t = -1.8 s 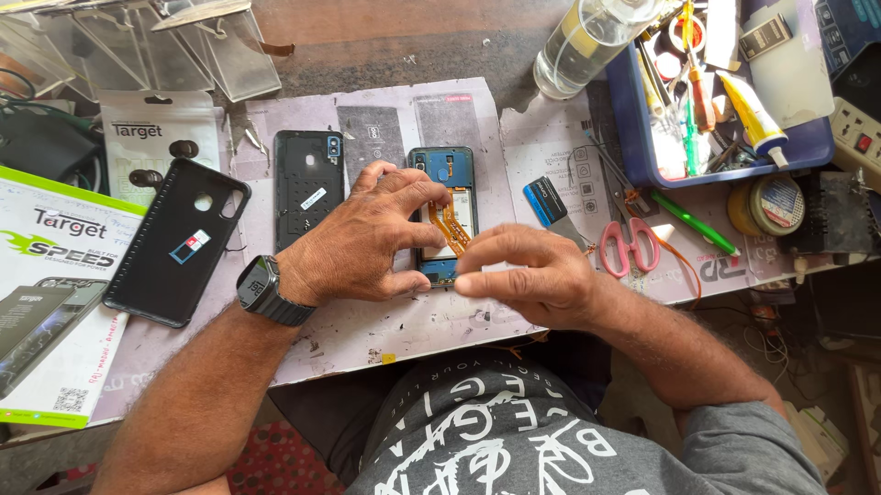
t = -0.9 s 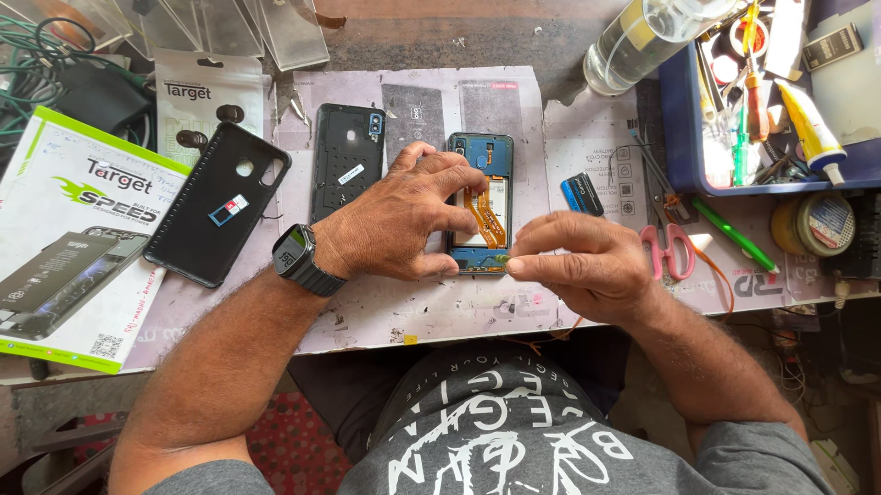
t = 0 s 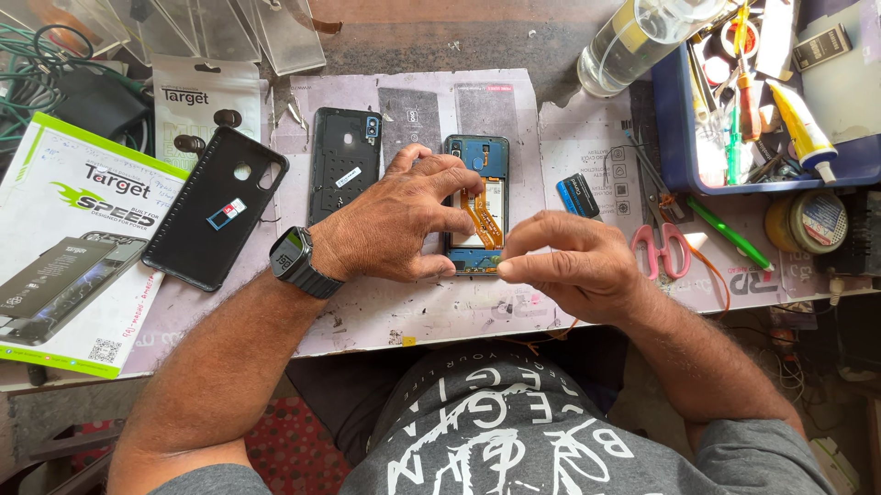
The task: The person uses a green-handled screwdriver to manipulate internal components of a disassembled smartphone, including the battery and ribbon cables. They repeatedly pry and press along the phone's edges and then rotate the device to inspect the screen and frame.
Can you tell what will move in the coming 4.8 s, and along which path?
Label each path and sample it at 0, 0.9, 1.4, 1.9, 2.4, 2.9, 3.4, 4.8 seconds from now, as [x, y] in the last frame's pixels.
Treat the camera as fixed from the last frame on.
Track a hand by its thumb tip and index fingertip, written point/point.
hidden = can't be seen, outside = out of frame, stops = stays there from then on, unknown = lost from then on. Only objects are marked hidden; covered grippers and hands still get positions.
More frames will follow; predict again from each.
left hand: [448, 276]/[456, 248] [449, 276]/[461, 248] [449, 277]/[457, 248] [449, 278]/[462, 248] [447, 277]/[462, 248] [451, 278]/[464, 249] [450, 279]/[464, 249] [465, 264]/[480, 235]
right hand: [512, 277]/[501, 268] [515, 278]/[501, 271] [510, 285]/[499, 277] [510, 279]/[495, 272] [513, 286]/[501, 279] [509, 291]/[499, 281] [511, 294]/[502, 282] [507, 260]/[498, 249]

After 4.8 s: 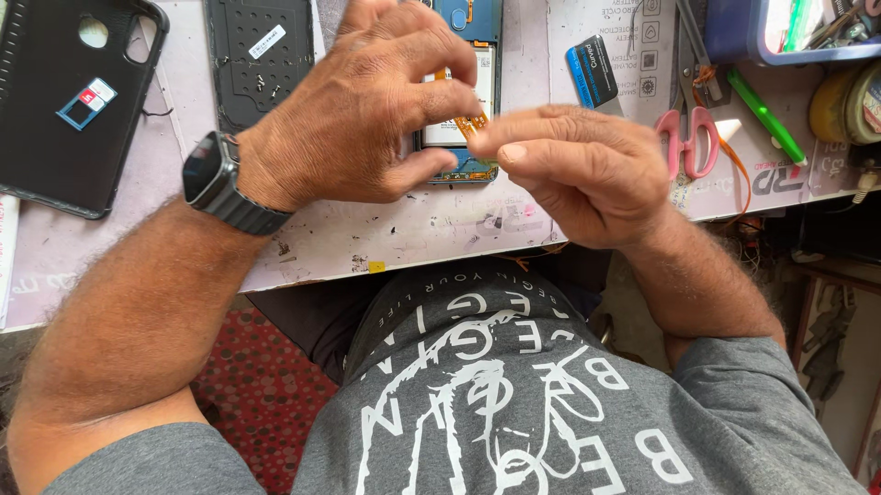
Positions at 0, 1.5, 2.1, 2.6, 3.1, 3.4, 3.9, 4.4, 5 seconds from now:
green-handled screwdriver: [490, 159] [601, 114] [601, 110] [584, 123] [533, 101] [468, 92] [467, 99] stops
opened blue smartphone with orange ribbon cables: [461, 85] [440, 53] [456, 78] [456, 72] [442, 65] [440, 59] [431, 64] [434, 66] [438, 69]
left hand: [442, 163]/[464, 122] [475, 143]/[490, 118] [459, 131]/[474, 80] [481, 148]/[516, 112] [481, 134]/[491, 117] [479, 134]/[481, 128] [481, 137]/[480, 126] [477, 134]/[479, 124] [480, 142]/[484, 132]
right hand: [509, 165]/[499, 150] [615, 124]/[660, 69] [607, 120]/[652, 71] [586, 132]/[624, 80] [526, 79]/[535, 33] [448, 64]/[445, 31] [445, 71]/[446, 44] [441, 76]/[445, 48] [438, 80]/[441, 48]

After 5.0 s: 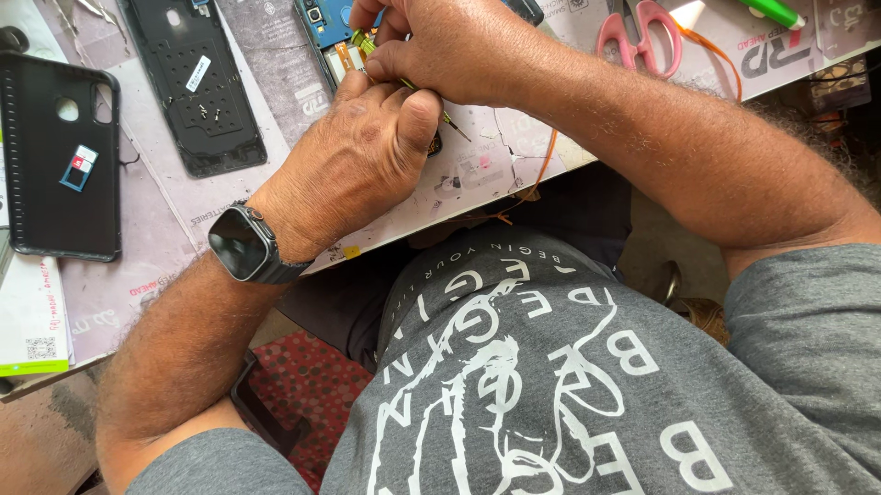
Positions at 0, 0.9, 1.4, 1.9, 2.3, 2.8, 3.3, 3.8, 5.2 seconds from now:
green-handled screwdriver: [406, 81] [402, 95] [396, 56] [385, 124] [369, 150] [343, 172] [310, 200] [324, 193] [339, 190]
opened blue smartphone with orange ribbon cables: [347, 60] [333, 78] [333, 78] [342, 78] [344, 81] [345, 81] [347, 83] [347, 88] [349, 90]
left hand: [420, 125]/[420, 114] [170, 65]/[136, 23] [271, 141]/[264, 85] [331, 139]/[336, 78] [333, 141]/[330, 74] [339, 139]/[332, 74] [335, 136]/[331, 74] [338, 148]/[339, 83] [333, 149]/[334, 93]
right hand: [365, 67]/[361, 29] [358, 73]/[342, 35] [358, 20]/outside [402, 125]/[410, 72] [386, 155]/[390, 109] [364, 168]/[337, 142] [353, 200]/[332, 196] [354, 216]/[333, 199] [374, 206]/[347, 202]

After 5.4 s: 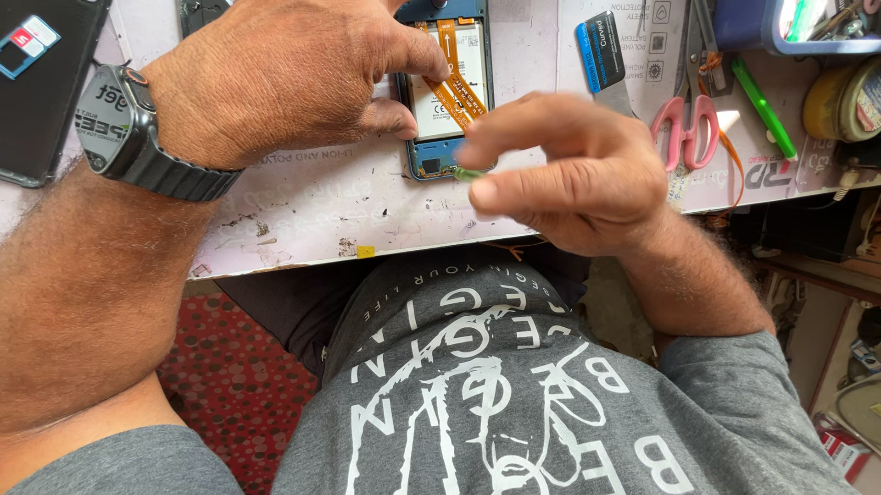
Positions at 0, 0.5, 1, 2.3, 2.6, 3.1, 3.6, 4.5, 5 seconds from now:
green-handled screwdriver: [471, 173] [466, 173] [464, 175] hidden hidden hidden [470, 173] [581, 128] [533, 131]
opened blue smartphone with orange ribbon cables: [447, 80] [443, 77] [443, 77] [446, 74] [448, 73] [449, 71] [452, 70] [456, 52] [443, 42]
left hand: [405, 134]/[428, 78] [401, 132]/[434, 80] [401, 136]/[432, 84] [408, 133]/[437, 80] [406, 134]/[437, 77] [409, 131]/[439, 73] [409, 126]/[436, 79] [452, 162]/[441, 160] [456, 146]/[451, 139]
right hand: [489, 193]/[478, 185] [484, 195]/[479, 185] [485, 193]/[476, 186] [483, 195]/[472, 187] [487, 201]/[478, 185] [482, 192]/[472, 170] [483, 201]/[488, 181] [598, 140]/[647, 85] [532, 149]/[574, 103]

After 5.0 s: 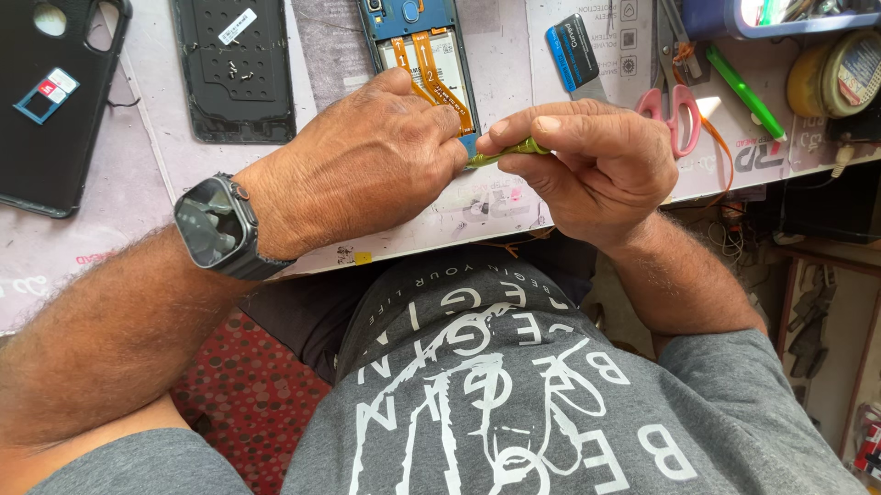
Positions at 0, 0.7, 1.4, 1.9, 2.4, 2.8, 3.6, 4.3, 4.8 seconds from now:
green-handled screwdriver: [509, 151] [497, 167] [484, 175] [475, 181] [481, 179] [474, 178] stops
opened blue smartphone with orange ribbon cables: [424, 74] [426, 81] [436, 89] stops
left hand: [446, 168]/[442, 161] [437, 175]/[429, 159] [415, 164]/[426, 142] [414, 160]/[423, 143] [409, 157]/[417, 142] stops
right hand: [512, 167]/[542, 125] [513, 174]/[534, 144] [494, 200]/[484, 194] [492, 191]/[487, 172] [496, 199]/[498, 180] [495, 193]/[491, 176] [497, 192]/[490, 177] [499, 195]/[494, 181] [492, 183]/[489, 165]

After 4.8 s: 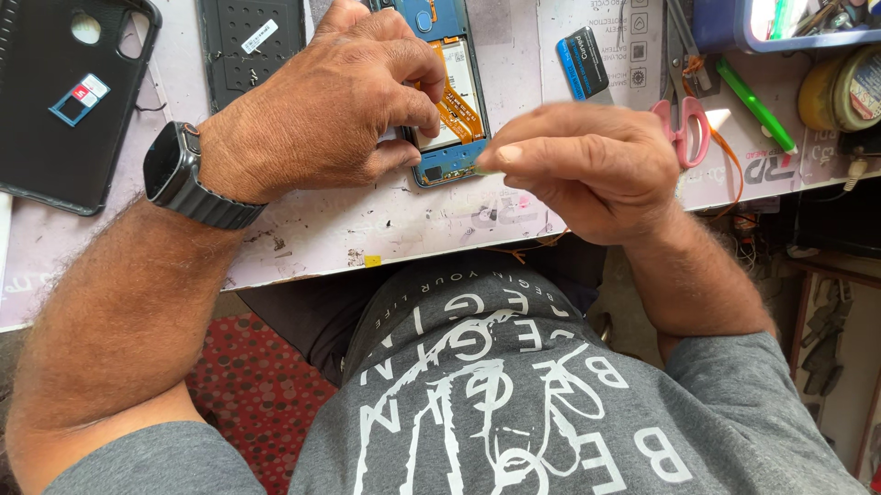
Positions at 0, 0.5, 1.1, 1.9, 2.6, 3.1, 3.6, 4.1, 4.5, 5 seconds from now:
green-handled screwdriver: [476, 170] hidden hidden [481, 165] [537, 129] [564, 78] [504, 107] [505, 133] [500, 150] [475, 189]
opened blue smartphone with orange ribbon cables: [445, 89] [443, 90] [439, 88] [442, 88] [430, 72] [435, 64] [427, 66] [425, 62] [422, 54] [432, 72]
left hand: [412, 155]/[428, 141] [410, 156]/[426, 142] [413, 155]/[424, 141] [409, 153]/[422, 138] [438, 163]/[462, 147] [463, 160]/[496, 131] [466, 154]/[480, 130] [468, 153]/[479, 133] [465, 152]/[476, 129] [447, 124]/[458, 72]
right hand: [496, 173]/[492, 153] [495, 182]/[491, 170] [503, 181]/[496, 172] [494, 184]/[497, 153] [553, 133]/[566, 87] [572, 72]/[597, 14] [496, 123]/[493, 87] [474, 142]/[481, 91] [471, 147]/[477, 101] [486, 180]/[479, 157]

